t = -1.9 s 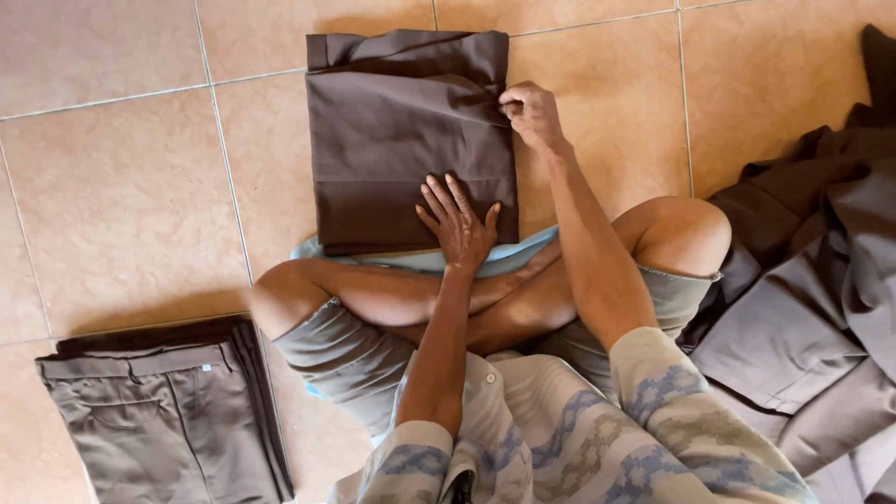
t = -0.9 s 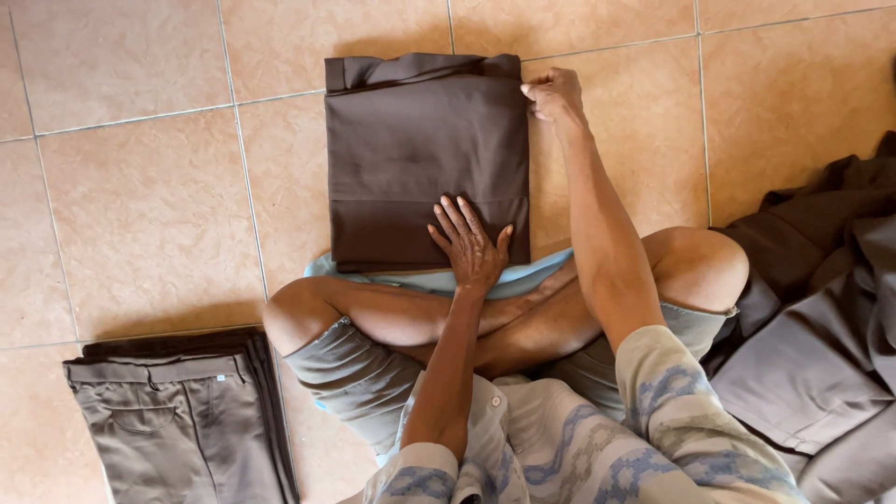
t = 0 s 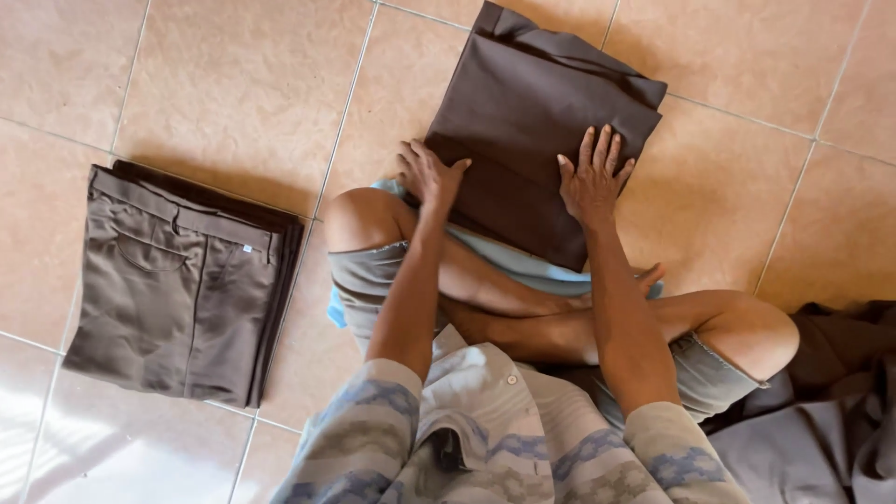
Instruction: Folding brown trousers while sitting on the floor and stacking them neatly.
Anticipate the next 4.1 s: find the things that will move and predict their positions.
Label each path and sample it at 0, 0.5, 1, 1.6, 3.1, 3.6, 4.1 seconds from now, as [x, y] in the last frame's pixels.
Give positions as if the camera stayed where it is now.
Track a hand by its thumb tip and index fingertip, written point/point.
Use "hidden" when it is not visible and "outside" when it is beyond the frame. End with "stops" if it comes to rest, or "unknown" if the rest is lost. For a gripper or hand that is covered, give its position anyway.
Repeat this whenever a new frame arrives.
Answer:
brown trousers: [539, 133] [553, 133] [562, 145] [551, 127] [574, 118] stops
left hand: [469, 164]/[417, 138] [488, 173]/[487, 147] [471, 187]/[447, 161] [461, 172]/[440, 168] [483, 181]/[476, 169] [501, 171]/[494, 169] [487, 188]/[485, 174]
right hand: [560, 157]/[590, 130] [519, 124]/[563, 131] [542, 116]/[556, 111] [612, 191]/[637, 193] [567, 235]/[556, 194] [594, 252]/[579, 200] [587, 250]/[574, 196]

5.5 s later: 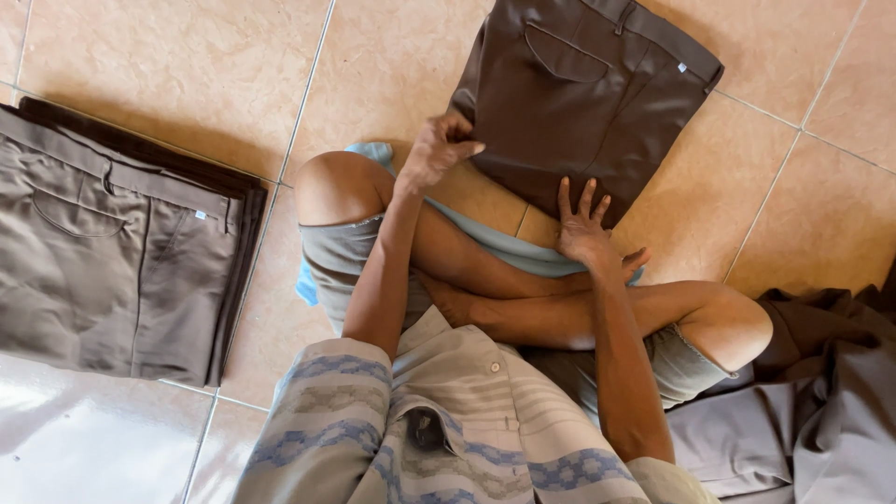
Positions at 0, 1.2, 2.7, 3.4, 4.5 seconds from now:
brown trousers: [581, 106] [575, 106] [545, 115] [511, 79] [524, 98]
left hand: [477, 153]/[469, 137] [444, 142]/[438, 141] [412, 114]/[385, 120] [442, 114]/[419, 78] [488, 125]/[473, 84]
right hand: [565, 237]/[566, 183] [563, 239]/[565, 183] [555, 227]/[566, 230] [602, 163]/[612, 163] [587, 148]/[621, 134]

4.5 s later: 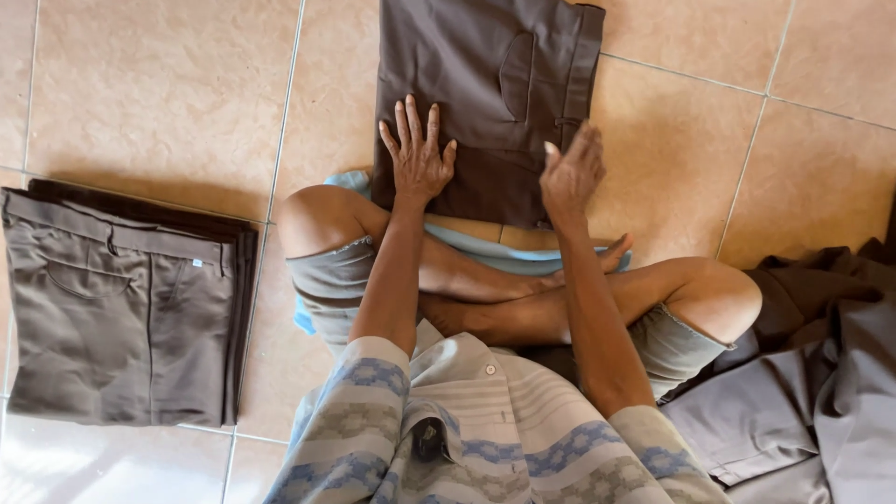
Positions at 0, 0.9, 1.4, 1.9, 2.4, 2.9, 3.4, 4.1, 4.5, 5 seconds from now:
brown trousers: [486, 109] [487, 129] [490, 136] [490, 131] [493, 130] [482, 125] [216, 259] outside [52, 385] [47, 363]
left hand: [456, 140]/[436, 104] [461, 147]/[439, 108] [470, 160]/[439, 116] [410, 135]/[378, 130] [408, 134]/[388, 125] [407, 132]/[384, 112] [195, 226]/[176, 217] [56, 480]/[56, 485] [149, 416]/[150, 423] [169, 400]/[126, 411]
right hand: [555, 147]/[585, 129] [559, 160]/[582, 162] [542, 163]/[573, 135] [564, 157]/[589, 161] [565, 152]/[585, 155] [572, 139]/[583, 137] [421, 91]/[429, 87] [41, 280]/[46, 254] [200, 252]/[183, 233] [202, 260]/[165, 250]

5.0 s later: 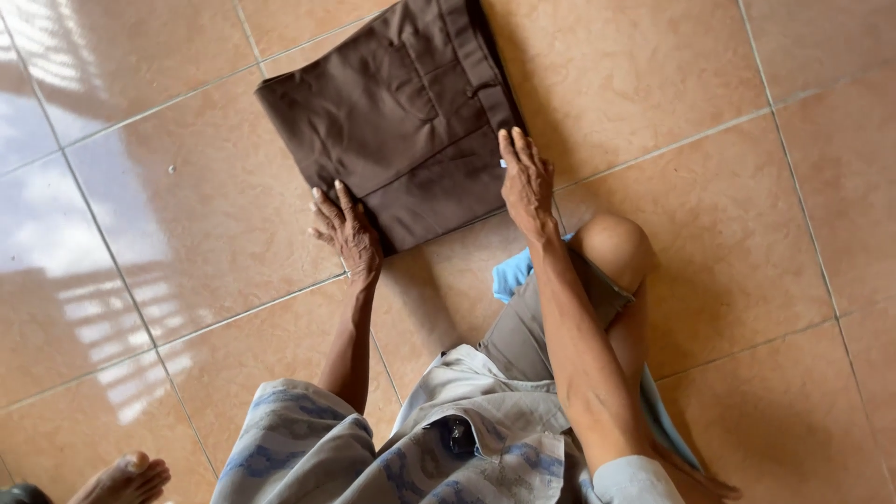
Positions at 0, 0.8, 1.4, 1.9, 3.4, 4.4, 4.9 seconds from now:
brown trousers: [399, 123] [472, 191] stops
brown trousers: hidden hidden outside outside outside [802, 378] [812, 372]
left hand: [360, 207]/[336, 183] [717, 317]/[725, 258] outside outside outside [713, 316]/[710, 306] [770, 374]/[745, 319]
right hand: [506, 163]/[501, 132] [780, 402]/[859, 424] outside outside outside [820, 425]/[856, 415] [775, 415]/[798, 421]

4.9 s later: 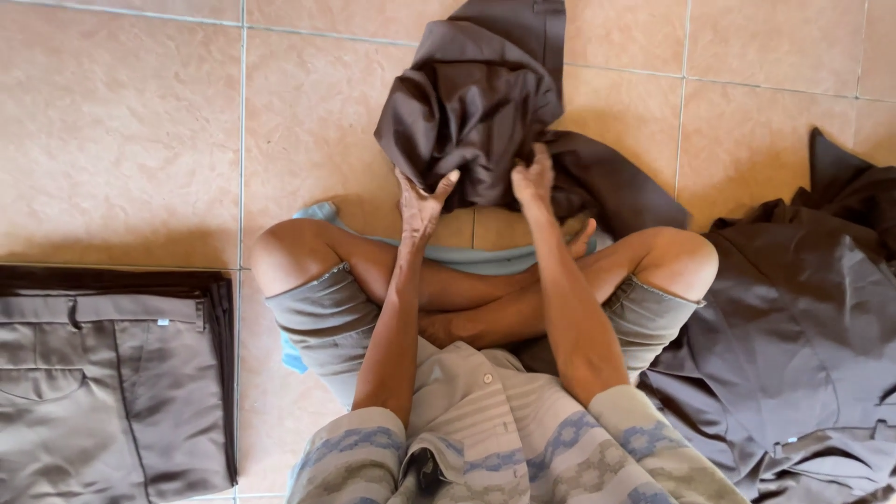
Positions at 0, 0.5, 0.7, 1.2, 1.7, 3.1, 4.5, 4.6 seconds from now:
brown trousers: [483, 119] [443, 164] [455, 170] [460, 203] [454, 202] [447, 174] [465, 190] [464, 196]
left hand: [447, 171]/[402, 161] [358, 176]/[317, 188] [415, 210]/[385, 169] [397, 154]/[388, 169] [376, 138]/[379, 154] [404, 137]/[395, 117] [502, 216]/[462, 170] [510, 215]/[473, 160]
right hand: [519, 161]/[533, 143] [443, 225]/[453, 200] [458, 228]/[462, 204] [489, 216]/[509, 173] [516, 185]/[559, 168] [477, 230]/[482, 209] [512, 171]/[525, 178] [509, 177]/[518, 180]

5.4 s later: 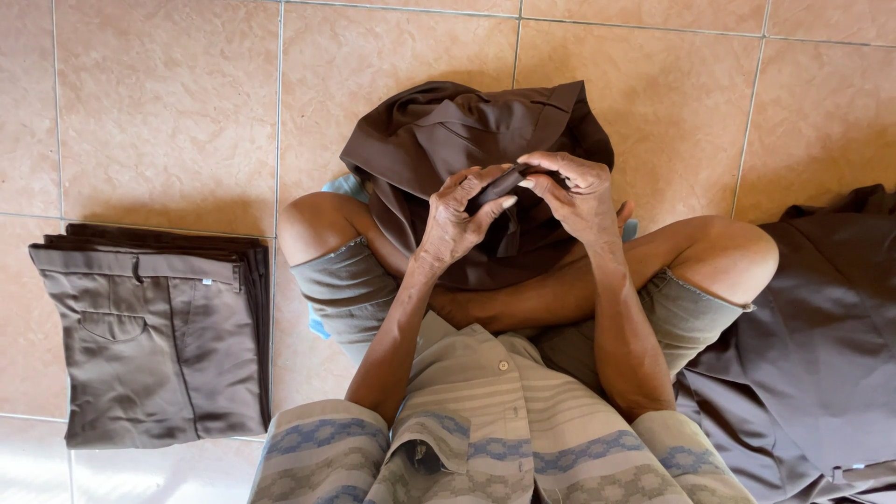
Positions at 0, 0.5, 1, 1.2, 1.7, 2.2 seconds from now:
brown trousers: [476, 175] [475, 160] [456, 158] [455, 148] [473, 157] [470, 157]
left hand: [514, 201]/[508, 166] [371, 118]/[375, 117] [327, 116]/[337, 118] [330, 78]/[340, 76] [431, 119]/[425, 119] [430, 122]/[426, 121]
right hand: [524, 178]/[523, 152] [549, 161]/[552, 146] [534, 193]/[533, 180] [553, 146]/[541, 162] [576, 157]/[594, 144] [516, 249]/[530, 190]

